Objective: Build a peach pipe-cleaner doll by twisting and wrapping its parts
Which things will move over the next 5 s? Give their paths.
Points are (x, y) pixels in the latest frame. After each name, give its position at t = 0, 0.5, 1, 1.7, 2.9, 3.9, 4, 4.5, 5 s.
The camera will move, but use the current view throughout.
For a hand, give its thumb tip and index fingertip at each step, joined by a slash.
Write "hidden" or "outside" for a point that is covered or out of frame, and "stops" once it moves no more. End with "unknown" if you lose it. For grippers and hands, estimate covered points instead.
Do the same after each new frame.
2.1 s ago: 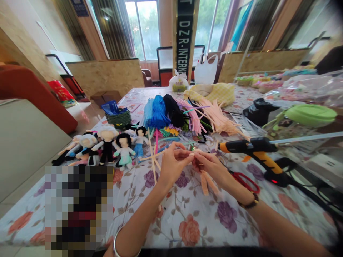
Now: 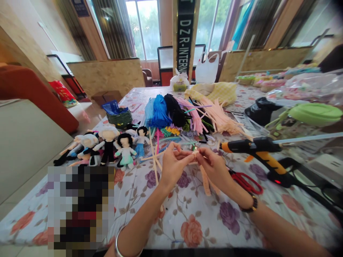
left hand: (197, 155)/(180, 152) (198, 156)/(186, 154) (198, 157)/(183, 153) (196, 155)/(197, 153) (197, 153)/(198, 158) (193, 155)/(196, 159) (192, 155)/(196, 159) (192, 156)/(197, 160) (193, 158)/(198, 162)
right hand: (197, 153)/(195, 156) (198, 154)/(197, 156) (198, 155)/(196, 157) (198, 153)/(196, 158) (197, 155)/(197, 162) (195, 157)/(197, 169) (195, 158)/(197, 170) (194, 160)/(200, 171) (194, 161)/(199, 172)

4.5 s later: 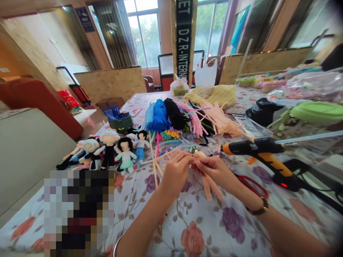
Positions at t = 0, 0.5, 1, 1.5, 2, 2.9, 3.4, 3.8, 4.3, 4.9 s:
right hand: (193, 162)/(199, 175) (193, 164)/(198, 176) (196, 157)/(193, 166) (197, 156)/(197, 166) (193, 161)/(195, 169) (197, 156)/(196, 166) (198, 154)/(196, 166) (195, 159)/(194, 163) (194, 162)/(193, 165) (197, 156)/(196, 163)

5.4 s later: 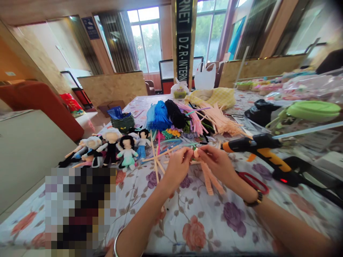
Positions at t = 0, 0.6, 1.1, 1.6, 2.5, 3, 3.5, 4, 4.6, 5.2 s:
left hand: (194, 151)/(196, 158) (194, 154)/(195, 158) (197, 155)/(198, 150) (195, 156)/(199, 150) (194, 159)/(202, 154) (195, 159)/(201, 155) (197, 156)/(204, 153) (195, 156)/(203, 155) (197, 149)/(197, 150) (195, 151)/(196, 155)
right hand: (198, 152)/(196, 156) (198, 152)/(195, 153) (198, 151)/(196, 155) (200, 154)/(199, 159) (200, 156)/(202, 163) (200, 156)/(205, 166) (201, 156)/(201, 160) (200, 157)/(200, 160) (202, 149)/(200, 152) (200, 150)/(198, 153)

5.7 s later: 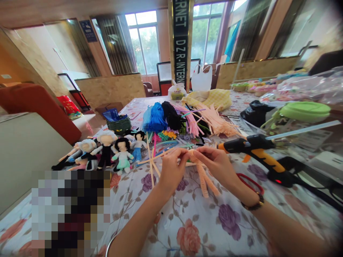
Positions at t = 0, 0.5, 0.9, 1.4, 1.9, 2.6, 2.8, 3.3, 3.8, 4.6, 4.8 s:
short peach pipe-cleaner piece: (191, 153) (190, 153) (191, 154) (191, 153) (191, 153) (194, 156) (194, 157) (190, 155) (190, 153) (179, 155) (179, 154)
left hand: (189, 153)/(191, 156) (188, 154)/(191, 150) (187, 159)/(192, 152) (189, 157)/(194, 151) (190, 156)/(194, 150) (195, 161)/(199, 151) (195, 160)/(197, 154) (194, 158)/(191, 152) (192, 154)/(192, 152) (166, 145)/(164, 144) (170, 154)/(173, 151)
right hand: (194, 152)/(193, 156) (193, 153)/(190, 157) (193, 154)/(190, 159) (194, 154)/(189, 158) (194, 152)/(192, 157) (197, 151)/(196, 157) (195, 152)/(194, 159) (192, 156)/(190, 162) (192, 154)/(191, 159) (189, 165)/(188, 164) (192, 163)/(188, 164)

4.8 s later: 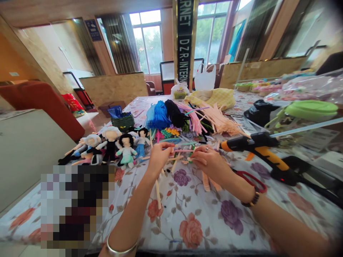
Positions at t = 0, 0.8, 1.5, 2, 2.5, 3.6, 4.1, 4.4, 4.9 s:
short peach pipe-cleaner piece: (182, 151) (183, 151) (185, 150) (188, 151) (191, 152) (192, 151) (195, 150) stops
left hand: (173, 150)/(176, 147) (172, 150)/(176, 148) (177, 158)/(178, 161) (185, 152)/(185, 154) (191, 156)/(192, 154) (191, 154)/(191, 155) (195, 153)/(196, 154) (195, 152)/(198, 155) (193, 151)/(195, 154)
right hand: (194, 159)/(191, 160) (192, 160)/(190, 161) (192, 159)/(190, 161) (195, 151)/(191, 156) (194, 152)/(193, 157) (196, 148)/(191, 156) (198, 148)/(197, 150) (200, 146)/(198, 150) (198, 150)/(198, 154)

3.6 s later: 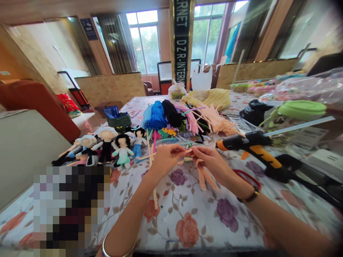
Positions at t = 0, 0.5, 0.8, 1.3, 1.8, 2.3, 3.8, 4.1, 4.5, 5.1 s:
right hand: (192, 148)/(187, 155) (194, 148)/(193, 150) (196, 146)/(194, 150) (194, 149)/(194, 154) (195, 147)/(193, 151) (193, 148)/(193, 154) (189, 152)/(193, 163) (188, 152)/(193, 164) (192, 147)/(190, 156) (192, 149)/(192, 157)

